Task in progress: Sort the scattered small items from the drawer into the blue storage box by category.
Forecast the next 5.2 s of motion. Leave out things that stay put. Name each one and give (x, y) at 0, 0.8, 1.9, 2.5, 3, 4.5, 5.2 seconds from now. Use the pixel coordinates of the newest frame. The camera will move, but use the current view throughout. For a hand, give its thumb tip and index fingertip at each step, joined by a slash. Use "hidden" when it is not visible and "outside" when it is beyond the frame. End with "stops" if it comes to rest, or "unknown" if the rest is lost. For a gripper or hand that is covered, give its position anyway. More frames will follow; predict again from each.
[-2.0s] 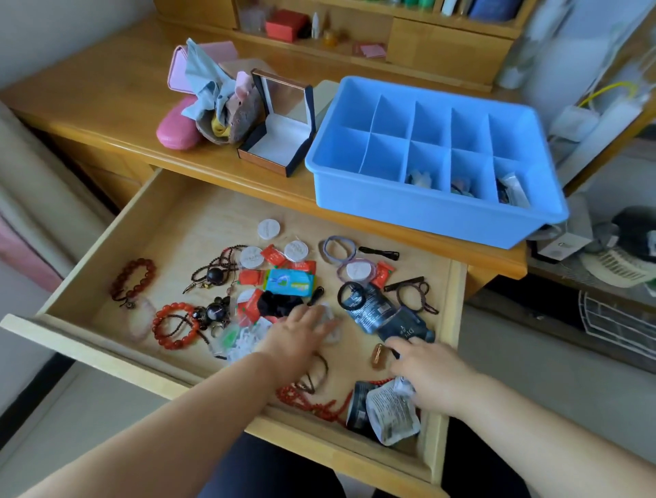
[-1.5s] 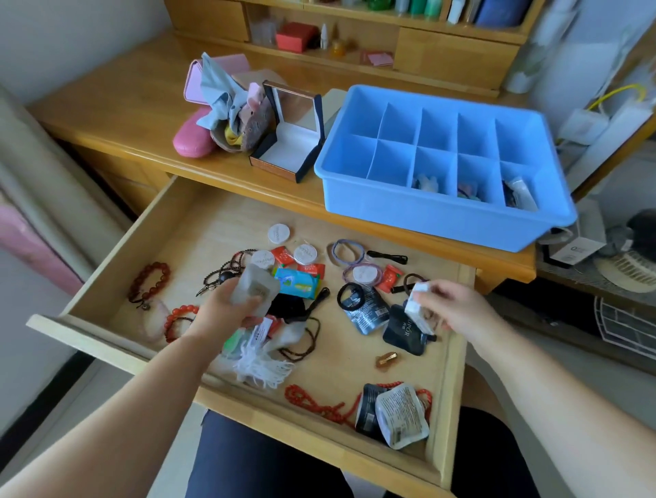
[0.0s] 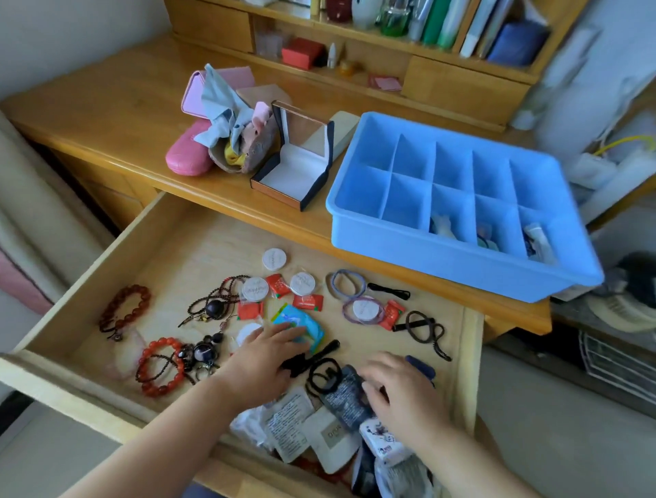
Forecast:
dark DPOR spout pouch: (346, 396) (349, 397) (367, 366) (339, 377) (367, 390) (375, 401) (375, 403)
white square sample pack: (289, 423) (289, 423) (289, 423) (298, 371) (327, 371) stops
white square sample pack: (331, 438) (331, 438) (331, 438) (317, 431) (330, 450) stops
black fabric scrunchie: (293, 363) (292, 360) (279, 347) (279, 347) (279, 347) (279, 347) (265, 365)
small green item in clear wrapper: (220, 388) (220, 388) (220, 388) (220, 388) (210, 397) (454, 211) (454, 211)
small dark blue gadget: (420, 368) (524, 205) (491, 225) stops
left hand: (283, 366)/(312, 340) (293, 363)/(305, 337) (258, 381)/(257, 344) (283, 341)/(280, 353) (203, 360)/(212, 357) (230, 346)/(244, 335) (242, 372)/(257, 364)
right hand: (364, 382)/(354, 370) (521, 199)/(535, 192) (372, 379)/(371, 335) (331, 458)/(309, 394) (358, 387)/(352, 389) (423, 256)/(438, 233) (369, 363)/(359, 360)

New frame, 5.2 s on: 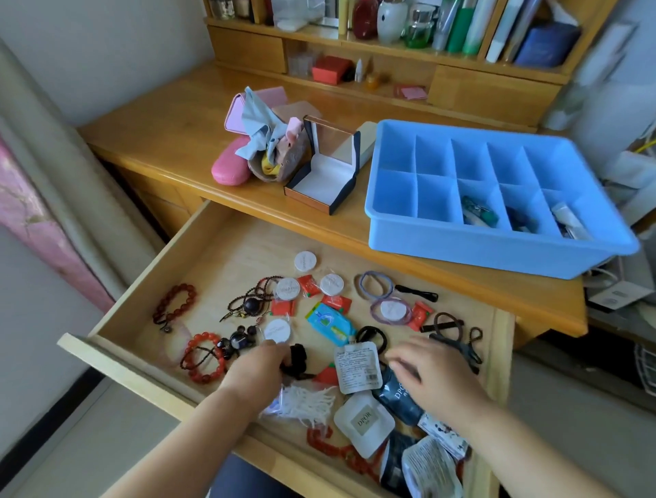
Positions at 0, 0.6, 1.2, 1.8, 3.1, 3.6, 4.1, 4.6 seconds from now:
dark DPOR spout pouch: (459, 351) (459, 351) (442, 359) stops
dark DPOR spout pouch: (400, 395) (395, 401) (390, 406) stops
white square sample pack: (358, 368) (350, 371) (351, 396) stops
clear bag of white floss picks: (305, 404) (305, 404) (304, 413) (326, 384) (431, 200) stops
large dark bead pendant: (252, 305) (252, 305) (252, 305) (252, 305) (252, 305) (270, 309) (311, 301) (412, 164)
black fabric scrunchie: (295, 360) (259, 346) (305, 356) stops
left hand: (275, 364)/(288, 359) (247, 336)/(257, 322) (286, 398)/(310, 371) (315, 383)/(317, 347) (234, 311)/(236, 297) (279, 315)/(275, 301) (316, 308)/(313, 293) (246, 331)/(248, 317)
right hand: (394, 359)/(384, 357) (368, 375)/(359, 371) (422, 357)/(420, 334) (323, 380)/(326, 365) (361, 359)/(359, 346) (329, 342)/(321, 324) (340, 341)/(337, 366) (442, 98)/(431, 116)

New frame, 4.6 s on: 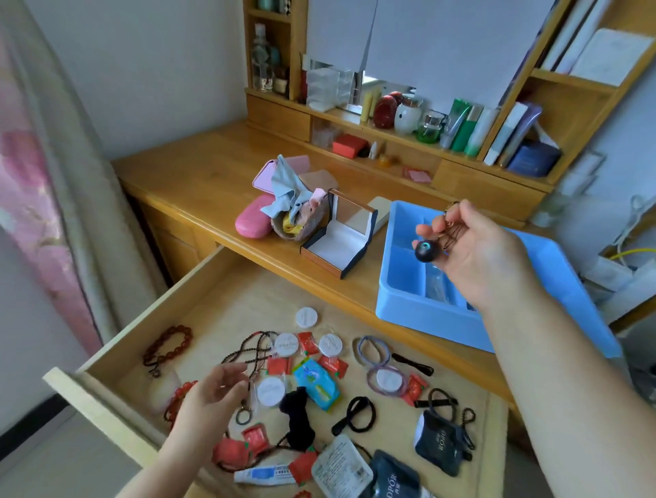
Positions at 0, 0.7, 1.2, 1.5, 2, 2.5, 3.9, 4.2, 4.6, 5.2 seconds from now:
dark DPOR spout pouch: (441, 442) (441, 442) (441, 442) (441, 442) (441, 442) (441, 442) (432, 435) (385, 449) (391, 440) (400, 427)
dark DPOR spout pouch: (395, 477) (395, 477) (395, 477) (395, 477) (395, 477) (386, 487) (354, 495) stops
white square sample pack: (341, 468) (341, 468) (341, 468) (341, 468) (341, 468) (341, 468) (272, 391) (265, 398) (256, 407) (242, 421)
small white patterned box: outside outside outside outside outside outside outside outside outside (414, 481)
large dark bead pendant: (426, 251) (406, 270) (395, 281) stops
black bear keychain: (233, 396) (233, 395) (307, 369) (452, 229) (399, 270) hidden hidden hidden hidden hidden
black fabric scrunchie: (297, 417) (297, 417) (297, 417) (297, 417) (297, 417) (297, 417) hidden (269, 437) (270, 447) (270, 447)
blue and yellow packet: (317, 383) (317, 383) (317, 383) (317, 383) (317, 383) (317, 383) (316, 382) (283, 369) (302, 358) (302, 358)
left hand: (243, 386)/(248, 372) (223, 397)/(220, 383) (307, 373)/(309, 363) (223, 374)/(230, 363) (208, 377)/(218, 364) (288, 443)/(303, 416) (313, 432)/(333, 405) (262, 418)/(279, 388) (270, 419)/(276, 367) (217, 377)/(224, 376)
right hand: (457, 203)/(449, 217) (380, 262)/(390, 271) (313, 363)/(302, 369) (441, 224)/(445, 219) (394, 268)/(394, 252) outside/(369, 437) (412, 440)/(426, 400) (378, 483)/(354, 465) (403, 430)/(410, 388) (392, 471)/(387, 467)

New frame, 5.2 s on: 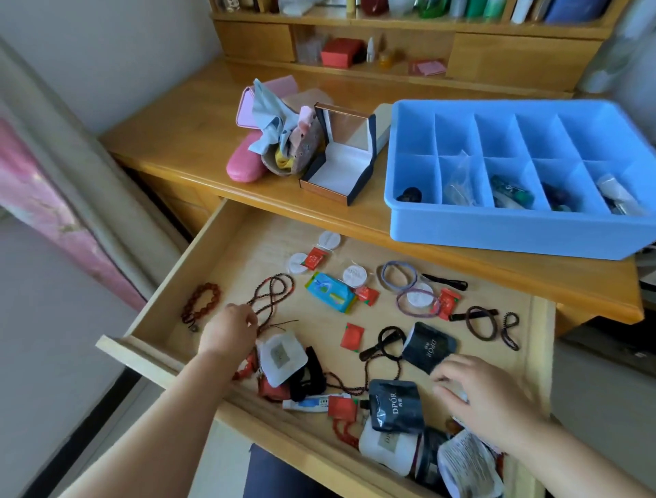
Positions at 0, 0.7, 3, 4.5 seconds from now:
blue divided storage box: (518, 177) (518, 177) (551, 196) (515, 185)
small white patterned box: (453, 390) hidden hidden (479, 417)
left hand: (249, 323)/(255, 321) (344, 326)/(341, 325) (471, 132)/(468, 150) (347, 350)/(357, 350)
right hand: (430, 384)/(425, 381) (336, 314)/(327, 299) outside (469, 345)/(459, 313)

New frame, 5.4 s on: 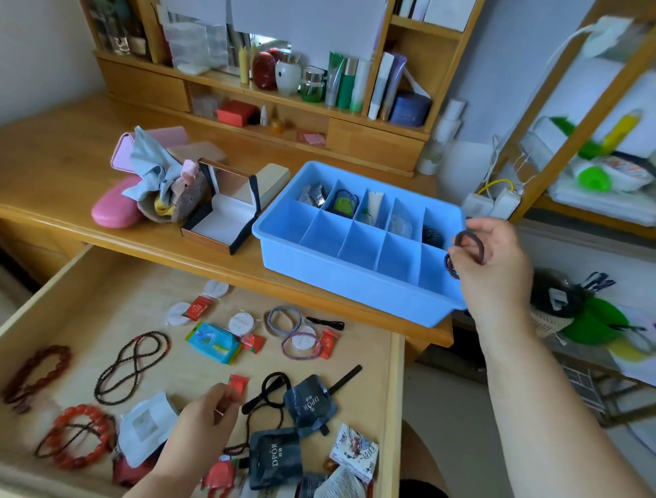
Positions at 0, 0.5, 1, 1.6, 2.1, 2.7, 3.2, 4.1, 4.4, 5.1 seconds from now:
blue divided storage box: (364, 241) (367, 234) (369, 228) stops
beige and lavender hair ties: (283, 320) (283, 320) (283, 320) (282, 321) (341, 253) (443, 250) (437, 255) stops
pink-purple hair tie: (301, 345) (301, 345) (301, 345) (297, 349) (369, 274) (430, 250) (397, 259) (442, 224) (459, 211) (435, 256)
right hand: (452, 246)/(463, 218) (387, 284)/(399, 276) (397, 269)/(408, 258) (299, 329)/(299, 323) (380, 254)/(376, 254) (444, 241)/(446, 220) (454, 229)/(448, 233) (375, 253)/(392, 258) (469, 187)/(465, 179) (419, 253)/(429, 254)

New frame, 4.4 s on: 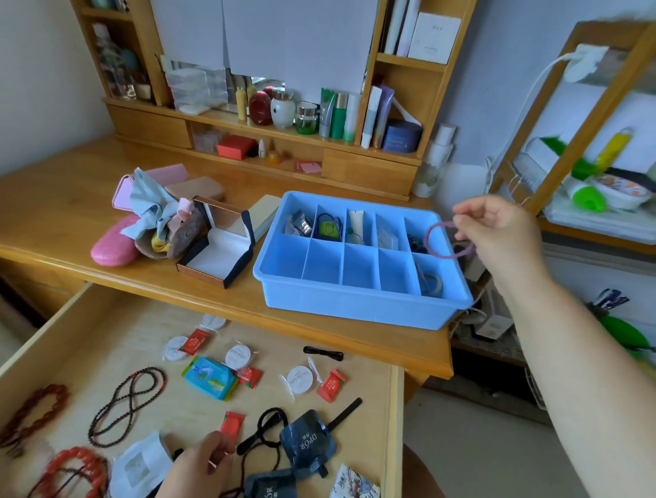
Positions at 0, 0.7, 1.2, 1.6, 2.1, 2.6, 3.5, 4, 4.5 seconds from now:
black hair tie: (272, 426) (272, 426) (272, 429) (351, 315) (395, 298) (427, 286) stops
pink-purple hair tie: (449, 239) (429, 284) (429, 282) (429, 282) hidden hidden hidden hidden hidden
black bow-shaped hair clip: (323, 352) (323, 352) (323, 352) (323, 352) (323, 352) (323, 352) (323, 352) (319, 357) (342, 407)
straight black hair clip: (343, 414) (343, 414) (343, 414) (343, 414) (343, 414) (343, 414) (278, 383) (226, 416) (345, 418)
left hand: (232, 462)/(235, 456) (228, 453)/(232, 453) (263, 422)/(259, 416) (351, 317)/(342, 318) (428, 276)/(426, 272) (419, 277)/(421, 277) (274, 400)/(283, 397) (222, 435)/(235, 433) (318, 447)/(332, 434)
right hand: (456, 216)/(450, 210) (410, 283)/(423, 283) (329, 395)/(330, 381) (433, 309)/(433, 294) (453, 303)/(453, 284) (453, 307)/(453, 285) (332, 401)/(324, 392) (325, 365)/(329, 361) (338, 400)/(322, 390)

